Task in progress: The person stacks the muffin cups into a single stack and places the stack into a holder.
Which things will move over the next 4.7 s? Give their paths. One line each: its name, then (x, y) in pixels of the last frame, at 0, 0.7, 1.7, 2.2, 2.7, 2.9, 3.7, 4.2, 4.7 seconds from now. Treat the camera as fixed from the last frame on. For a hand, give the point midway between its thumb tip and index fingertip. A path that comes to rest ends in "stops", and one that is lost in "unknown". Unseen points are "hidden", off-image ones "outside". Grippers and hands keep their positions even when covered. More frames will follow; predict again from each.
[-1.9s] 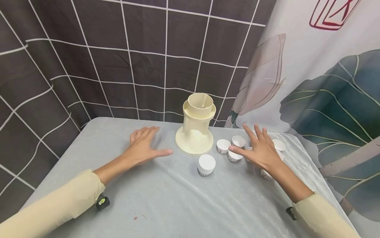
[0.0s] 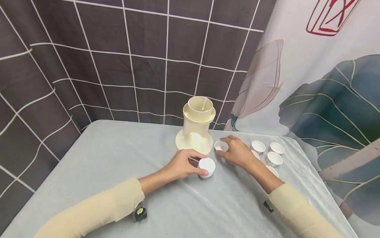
white paper muffin cup: (221, 147) (221, 146) (210, 161) (207, 164) stops
right hand: (221, 145) (221, 145) (212, 162) (210, 166) (212, 167) (212, 168) (211, 169) (212, 169) (220, 166)

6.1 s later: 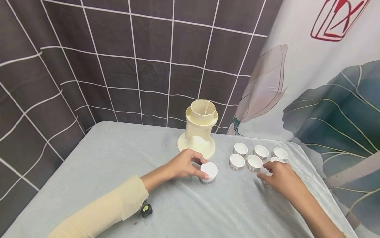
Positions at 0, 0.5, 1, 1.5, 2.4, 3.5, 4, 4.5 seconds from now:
white paper muffin cup: (269, 179) (270, 178) (269, 178) (265, 178) (250, 172) (232, 164) (221, 161) (213, 165)
right hand: (264, 172) (269, 175) (272, 176) (269, 178) (250, 174) (229, 165) (220, 161) (213, 163)

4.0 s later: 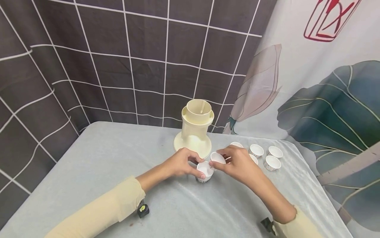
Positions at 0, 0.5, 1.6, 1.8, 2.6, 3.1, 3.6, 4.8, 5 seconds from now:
white paper muffin cup: (217, 160) (210, 164) (206, 168) (206, 168) stops
right hand: (216, 161) (209, 163) (208, 168) (208, 169) (208, 171) (208, 170) (210, 171) (235, 158) (235, 159)

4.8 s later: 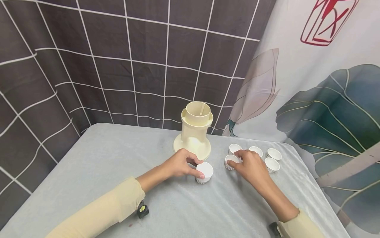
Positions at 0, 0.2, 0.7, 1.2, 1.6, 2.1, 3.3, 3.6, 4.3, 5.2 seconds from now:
white paper muffin cup: (232, 162) (231, 162) (231, 162) (229, 162) (226, 161) (220, 159) (209, 163) (206, 165) (205, 169) (205, 172)
right hand: (234, 160) (234, 161) (233, 166) (232, 163) (226, 162) (220, 160) (211, 163) (209, 165) (207, 170) (207, 172)

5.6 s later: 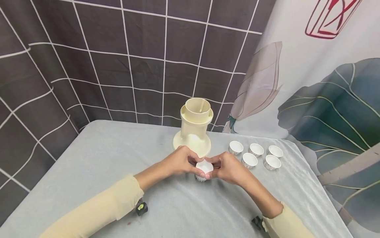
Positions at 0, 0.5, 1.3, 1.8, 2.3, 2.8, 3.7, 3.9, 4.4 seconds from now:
right hand: (207, 170) (207, 171) (211, 170) (223, 165) (234, 162) (245, 163) (251, 160) stops

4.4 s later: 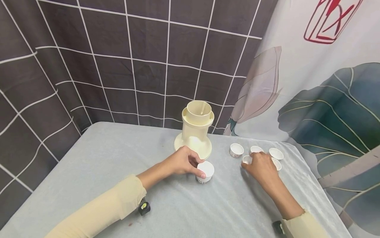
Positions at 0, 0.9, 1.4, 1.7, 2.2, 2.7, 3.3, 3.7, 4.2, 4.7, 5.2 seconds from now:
white paper muffin cup: (248, 161) (239, 160) (230, 158) (224, 157) (216, 160) (208, 164) (206, 166) (204, 168) stops
right hand: (251, 164) (242, 159) (231, 156) (225, 156) (217, 158) (210, 162) (207, 165) (207, 168) (210, 169) stops

